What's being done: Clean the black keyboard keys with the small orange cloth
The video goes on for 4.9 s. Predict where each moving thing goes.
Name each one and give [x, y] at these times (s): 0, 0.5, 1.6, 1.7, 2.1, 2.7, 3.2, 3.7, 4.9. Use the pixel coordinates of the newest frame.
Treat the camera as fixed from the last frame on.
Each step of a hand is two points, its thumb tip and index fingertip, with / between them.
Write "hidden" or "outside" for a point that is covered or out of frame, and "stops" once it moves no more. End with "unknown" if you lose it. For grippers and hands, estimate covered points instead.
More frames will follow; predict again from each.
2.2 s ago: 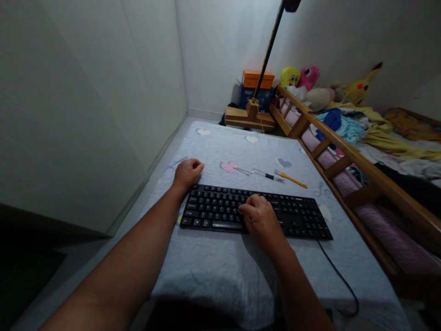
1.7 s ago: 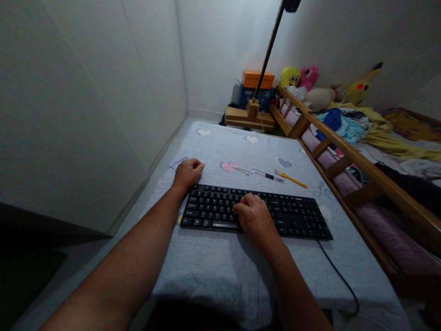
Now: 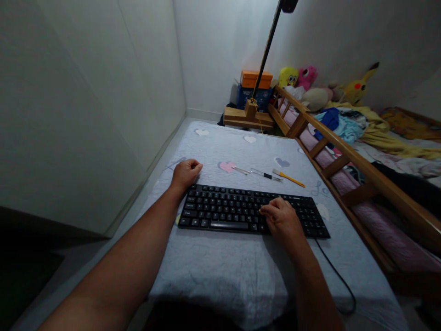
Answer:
small orange cloth: [261, 212] [235, 209] [216, 209] [216, 210] [233, 211] [252, 213] [217, 210] [225, 211] [200, 209]
right hand: [269, 213]/[260, 213] [239, 208]/[233, 210] [219, 206]/[215, 210] [220, 207]/[216, 211] [239, 209]/[232, 213] [259, 213]/[251, 214] [221, 208]/[216, 211] [229, 208]/[223, 212] [202, 207]/[202, 212]

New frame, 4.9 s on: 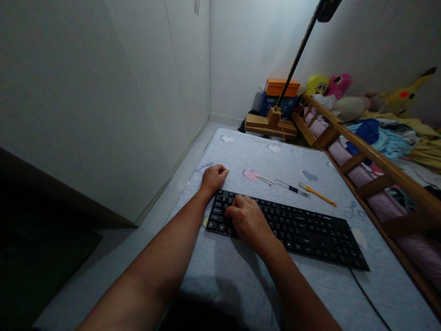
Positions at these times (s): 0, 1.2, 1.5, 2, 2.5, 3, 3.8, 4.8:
small orange cloth: [227, 215] [244, 219] [251, 221] [263, 224] [280, 226] [273, 226] [269, 217] [224, 204]
right hand: [228, 214]/[228, 218] [250, 219]/[243, 221] [256, 221]/[249, 223] [270, 224]/[261, 225] [288, 226]/[279, 227] [280, 227]/[271, 226] [273, 217]/[268, 219] [224, 204]/[223, 208]

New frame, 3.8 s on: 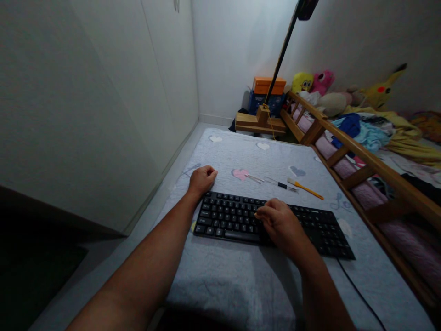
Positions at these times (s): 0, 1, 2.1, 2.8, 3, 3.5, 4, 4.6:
small orange cloth: [258, 216] [212, 206] [235, 212] [235, 215] [245, 217] [252, 213] [256, 216] [253, 215]
right hand: [262, 216]/[257, 217] [212, 206]/[212, 210] [238, 210]/[234, 214] [237, 213]/[233, 216] [251, 215]/[244, 217] [256, 213]/[250, 215] [263, 216]/[255, 218] [257, 215]/[251, 218]

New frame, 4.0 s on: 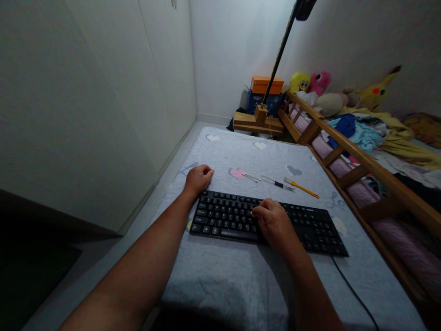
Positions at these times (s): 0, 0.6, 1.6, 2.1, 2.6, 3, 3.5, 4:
small orange cloth: [253, 214] [249, 214] [286, 216] [291, 220] [288, 218] [288, 222] [296, 218] [283, 213]
right hand: [260, 214]/[252, 216] [254, 214]/[248, 216] [291, 218]/[283, 217] [298, 222]/[290, 221] [296, 220]/[287, 220] [295, 223]/[284, 222] [303, 221]/[294, 218] [288, 214]/[279, 213]

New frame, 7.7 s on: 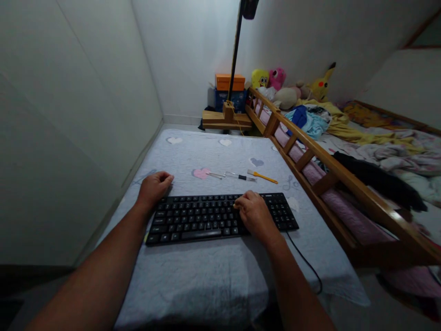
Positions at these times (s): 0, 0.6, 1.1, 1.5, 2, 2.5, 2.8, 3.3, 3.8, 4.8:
small orange cloth: [236, 206] [214, 205] [206, 202] [212, 204] [187, 205] [189, 205] [163, 206] [166, 206] [167, 207] [185, 205]
right hand: [240, 206]/[234, 207] [215, 204]/[213, 207] [206, 204]/[205, 205] [214, 203]/[211, 207] [187, 205]/[187, 207] [189, 204]/[189, 207] [164, 205]/[165, 208] [165, 205]/[167, 208] [166, 206]/[168, 210] [184, 205]/[185, 208]

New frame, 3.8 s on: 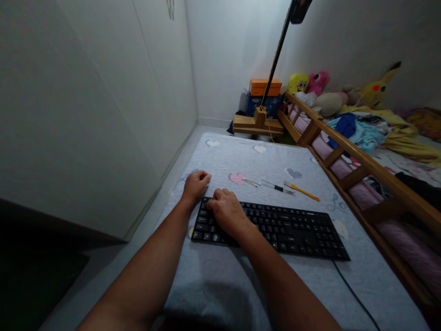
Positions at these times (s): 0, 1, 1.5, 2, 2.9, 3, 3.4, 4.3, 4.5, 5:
small orange cloth: [209, 207] [224, 208] [243, 210] [229, 210] [267, 215] [271, 215] [263, 214] [283, 218] [277, 212] [230, 200]
right hand: [209, 206]/[209, 210] [224, 208]/[224, 211] [246, 210]/[241, 213] [230, 210]/[229, 213] [272, 215]/[265, 216] [277, 216]/[269, 216] [268, 213]/[262, 215] [289, 219]/[281, 219] [282, 213]/[275, 213] [231, 198]/[228, 201]

